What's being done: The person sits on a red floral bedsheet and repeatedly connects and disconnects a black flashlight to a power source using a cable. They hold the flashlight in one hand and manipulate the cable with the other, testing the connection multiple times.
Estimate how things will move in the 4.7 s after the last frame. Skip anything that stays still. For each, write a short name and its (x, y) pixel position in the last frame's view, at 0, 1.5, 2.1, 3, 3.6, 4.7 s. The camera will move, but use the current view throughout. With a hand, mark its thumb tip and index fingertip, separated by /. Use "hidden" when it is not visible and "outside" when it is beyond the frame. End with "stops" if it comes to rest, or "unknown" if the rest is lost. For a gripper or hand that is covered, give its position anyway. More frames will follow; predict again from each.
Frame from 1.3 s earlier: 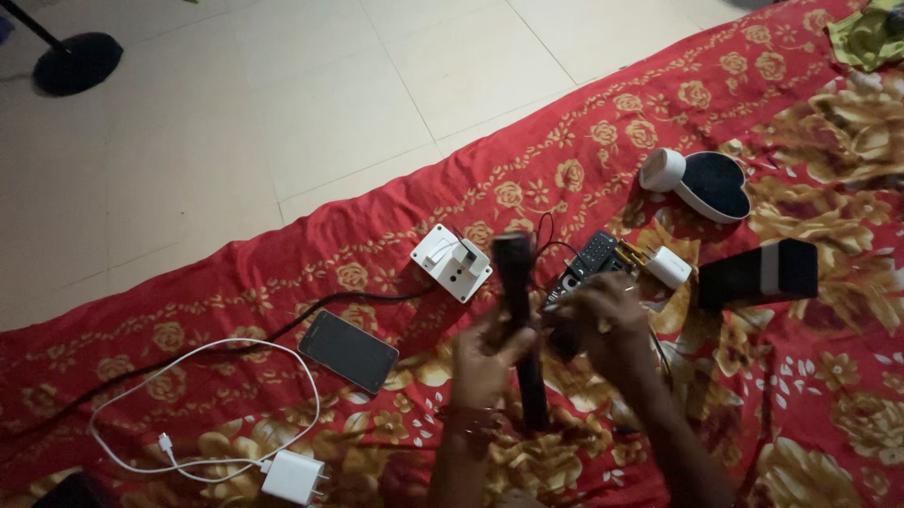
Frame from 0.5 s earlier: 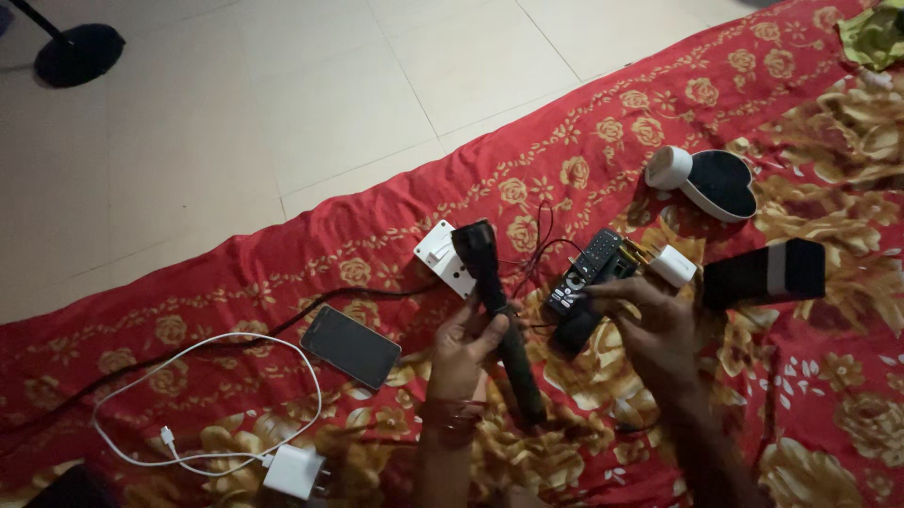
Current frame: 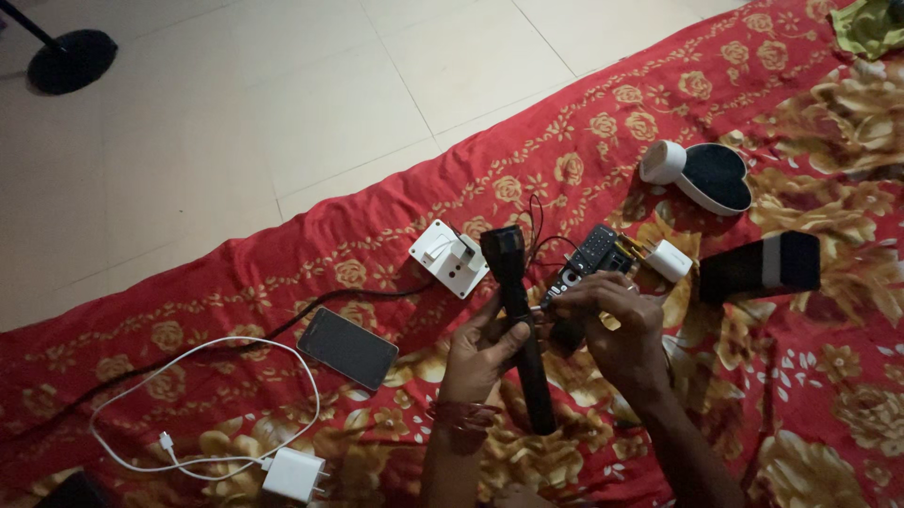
black flashlight: (520, 322) (521, 322) (508, 313) (506, 310) (512, 313) (341, 302)
thin black charging cable: (548, 306) (545, 310) (536, 296) (536, 296) (536, 296) (671, 251)
left hand: (523, 326)/(515, 288) (535, 332)/(525, 299) (520, 321)/(510, 295) (517, 318)/(495, 277) (524, 323)/(507, 285) (346, 310)/(334, 286)
right hand: (569, 306)/(560, 296) (548, 320)/(555, 303) (604, 287)/(594, 261) (636, 271)/(631, 252) (587, 290)/(580, 267) (684, 256)/(680, 245)

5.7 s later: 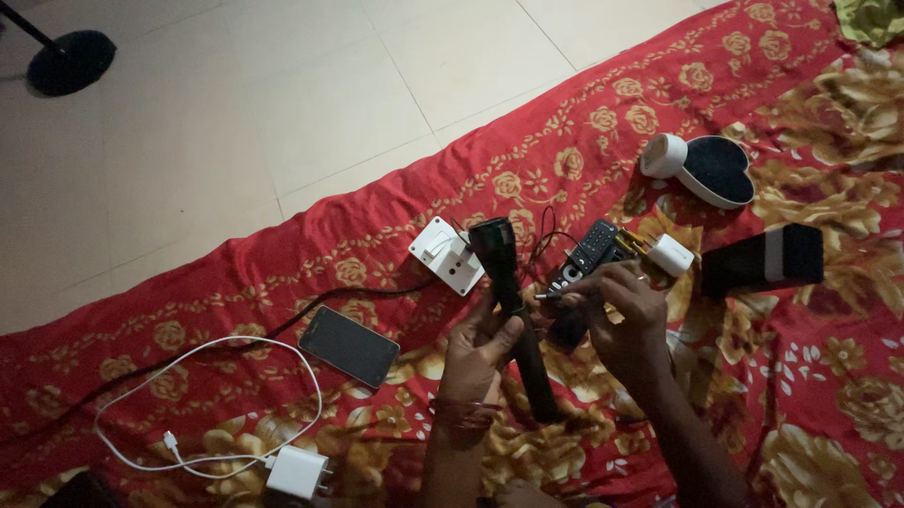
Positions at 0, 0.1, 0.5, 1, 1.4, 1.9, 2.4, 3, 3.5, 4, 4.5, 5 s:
black flashlight: (513, 313) (515, 314) (521, 316) (522, 320) (520, 320) (518, 316) (504, 311) (506, 312) (509, 312) (519, 314) (524, 317) (393, 298)
thin black charging cable: (552, 296) (548, 300) (547, 305) (546, 307) (544, 309) (536, 297) (536, 297) (536, 297) (536, 297) (536, 297) (547, 308) (650, 252)
left hand: (518, 320)/(512, 288) (521, 321)/(514, 286) (527, 325)/(519, 285) (532, 331)/(527, 298) (530, 330)/(532, 309) (530, 323)/(521, 293) (516, 319)/(496, 279) (518, 319)/(497, 277) (521, 320)/(501, 280) (529, 323)/(513, 283) (536, 331)/(527, 291) (401, 303)/(388, 279)
right hand: (575, 294)/(574, 289) (574, 298)/(569, 291) (566, 305)/(564, 296) (570, 311)/(569, 302) (563, 309)/(564, 302) (572, 304)/(576, 269) (618, 281)/(614, 252) (609, 284)/(603, 258) (603, 289)/(597, 264) (571, 302)/(564, 276) (560, 312)/(553, 297) (668, 262)/(664, 244)

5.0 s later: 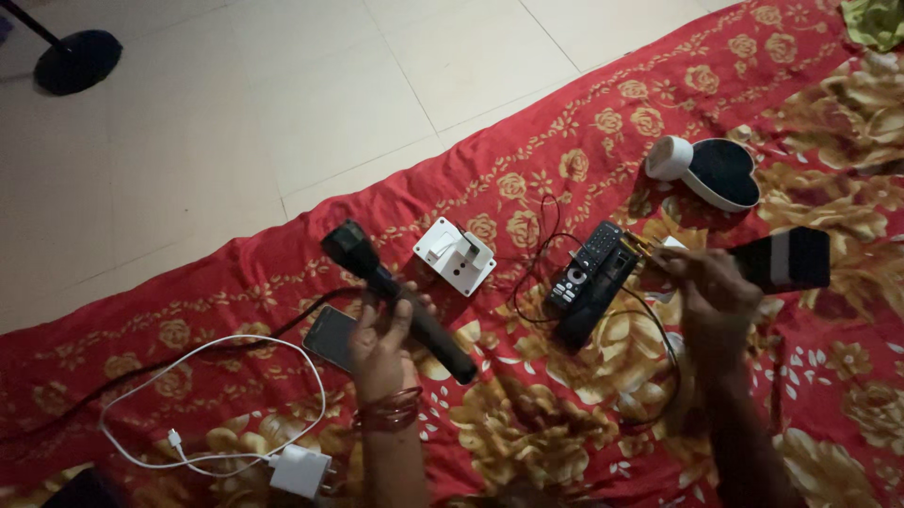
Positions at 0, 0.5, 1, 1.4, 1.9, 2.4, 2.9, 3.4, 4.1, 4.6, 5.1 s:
black flashlight: (397, 299) (509, 314) (526, 317) (525, 320) (526, 321) (518, 321) (514, 318) (516, 318) (516, 317) (519, 318) (526, 319)
thin black charging cable: (653, 255) (582, 290) (552, 308) (552, 311) (551, 312) (544, 312) (543, 302) (543, 302) (543, 302) (543, 302) (549, 311)
left hand: (405, 304)/(393, 281) (511, 316)/(514, 297) (532, 323)/(520, 282) (537, 330)/(529, 291) (539, 331)/(536, 303) (531, 327)/(521, 298) (526, 322)/(501, 280) (528, 323)/(502, 279) (529, 323)/(504, 280) (530, 323)/(510, 283) (537, 329)/(528, 302)
right hand: (671, 266)/(667, 248) (591, 298)/(588, 282) (568, 311)/(566, 297) (569, 316)/(566, 304) (569, 313)/(568, 306) (563, 308)/(556, 300) (607, 289)/(603, 260) (637, 275)/(625, 256) (624, 282)/(613, 259) (578, 306)/(574, 279) (566, 315)/(563, 299)

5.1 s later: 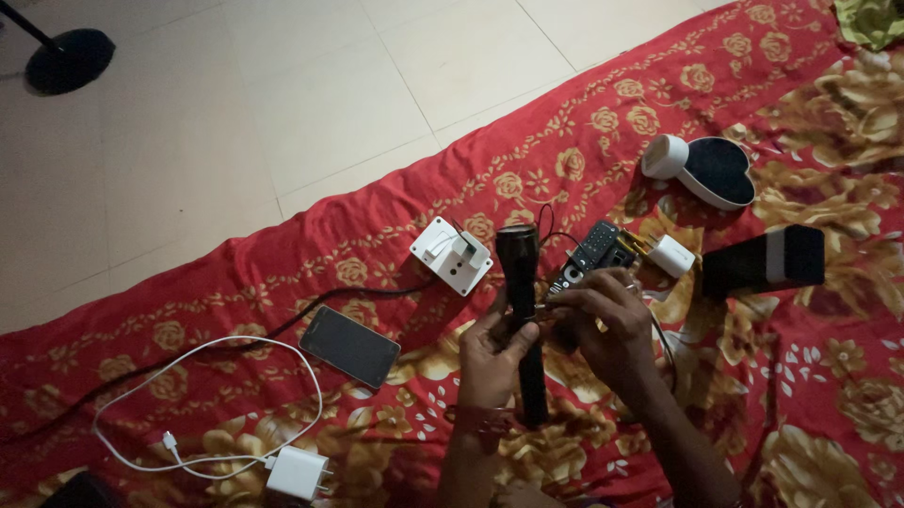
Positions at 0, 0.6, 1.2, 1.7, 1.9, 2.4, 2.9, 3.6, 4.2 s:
black flashlight: (524, 316) (466, 308) (516, 312) (521, 314) (523, 315) (521, 317) (519, 317) (504, 312) (502, 311)
thin black charging cable: (547, 308) (605, 274) (554, 298) (549, 303) (550, 305) (548, 307) (546, 306) (534, 294) (534, 294)
left hand: (534, 326)/(526, 300) (469, 307)/(468, 284) (516, 314)/(521, 307) (529, 321)/(532, 303) (532, 323)/(534, 303) (532, 326)/(531, 303) (535, 328)/(536, 310) (515, 317)/(515, 309) (513, 316)/(513, 305)
right hand: (564, 311)/(561, 295) (623, 276)/(613, 261) (577, 297)/(573, 289) (573, 301)/(570, 292) (572, 302)/(573, 295) (569, 309)/(572, 301) (568, 306)/(569, 299) (615, 279)/(614, 250) (623, 277)/(622, 254)

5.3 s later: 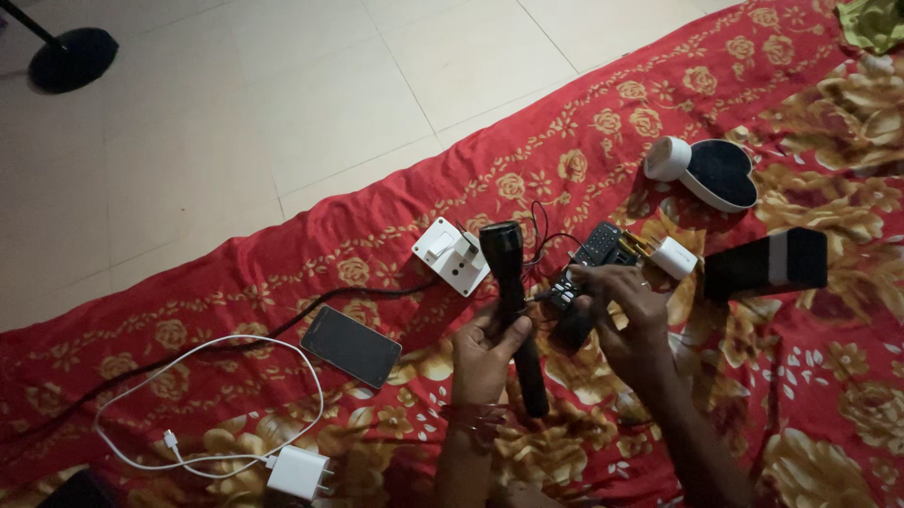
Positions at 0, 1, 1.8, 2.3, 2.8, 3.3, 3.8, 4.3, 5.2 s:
black flashlight: (516, 313) (455, 307) (521, 317) (521, 320) (523, 322) (520, 322) (518, 321) (510, 318) (509, 316)
thin black charging cable: (542, 298) (588, 277) (550, 303) (549, 309) (549, 311) (546, 311) (544, 310) (539, 300) (539, 300)
left hand: (526, 320)/(526, 304) (461, 307)/(466, 294) (528, 323)/(529, 302) (532, 330)/(530, 306) (535, 331)/(540, 319) (535, 330)/(535, 315) (533, 328)/(531, 308) (521, 323)/(516, 302) (519, 321)/(509, 292)
right hand: (581, 300)/(575, 268) (601, 287)/(594, 270) (572, 304)/(568, 294) (569, 307)/(567, 299) (571, 310)/(571, 303) (566, 309)/(568, 304) (564, 306)/(558, 298) (642, 273)/(635, 246) (612, 285)/(614, 259)

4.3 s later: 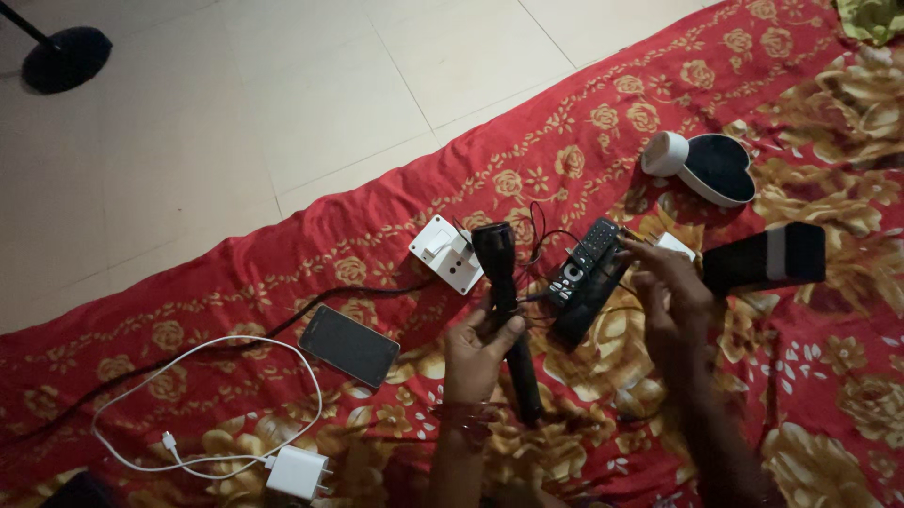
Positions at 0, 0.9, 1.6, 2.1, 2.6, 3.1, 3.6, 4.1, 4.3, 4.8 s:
black flashlight: (507, 315) (506, 314) (513, 315) (524, 316) (431, 304) (503, 311) (518, 316) stops
thin black charging cable: (535, 296) (535, 296) (535, 296) (545, 305) (625, 252) (558, 296) (546, 305) stops
left hand: (519, 320)/(513, 299) (516, 318)/(506, 289) (525, 323)/(518, 295) (533, 330)/(527, 299) (438, 304)/(440, 291) (511, 318)/(510, 301) (529, 324)/(525, 295) (538, 331)/(533, 307) stops
right hand: (639, 269)/(631, 242) (608, 281)/(611, 256) (554, 304)/(549, 269) (551, 309)/(549, 294) (645, 273)/(629, 246) (573, 297)/(574, 289) (567, 302)/(564, 295) (569, 313)/(568, 305) (571, 311)/(568, 303) (565, 305)/(564, 296)

